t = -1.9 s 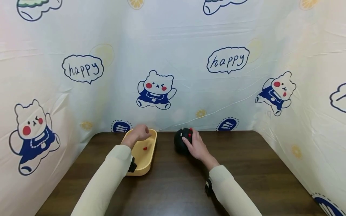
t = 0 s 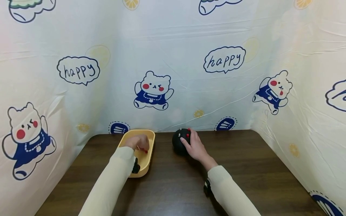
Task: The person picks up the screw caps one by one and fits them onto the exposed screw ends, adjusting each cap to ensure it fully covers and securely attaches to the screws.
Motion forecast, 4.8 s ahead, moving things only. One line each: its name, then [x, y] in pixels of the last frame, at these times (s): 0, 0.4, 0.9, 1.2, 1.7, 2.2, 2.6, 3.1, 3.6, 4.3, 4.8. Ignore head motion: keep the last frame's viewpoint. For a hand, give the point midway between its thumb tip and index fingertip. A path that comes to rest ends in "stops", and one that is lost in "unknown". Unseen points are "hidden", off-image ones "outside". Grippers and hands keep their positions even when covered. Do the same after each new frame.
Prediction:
small red screw cap: [146, 151] [147, 149] [149, 144] [151, 142] [157, 138] [164, 135] [169, 132] [174, 131] [177, 129] [179, 127] hidden
left hand: [142, 151] [143, 149] [144, 143] [145, 140] [152, 137] [160, 133] [164, 130] [170, 128] [172, 127] [175, 125] [177, 128]

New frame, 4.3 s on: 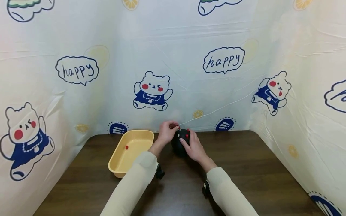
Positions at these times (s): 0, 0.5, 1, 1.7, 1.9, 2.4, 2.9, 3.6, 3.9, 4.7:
left hand: [174, 126] [176, 129] [176, 129] [171, 130] [167, 129] [151, 129] [139, 131] [134, 141] [135, 139] [132, 145]

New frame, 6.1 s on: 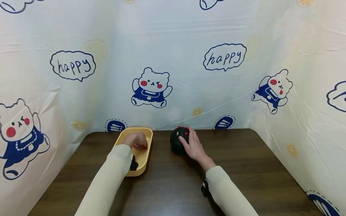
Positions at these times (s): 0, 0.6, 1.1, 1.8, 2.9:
small red screw cap: hidden [148, 142] [151, 137] [162, 130] [177, 132]
left hand: [141, 147] [144, 141] [146, 135] [157, 129] [172, 130]

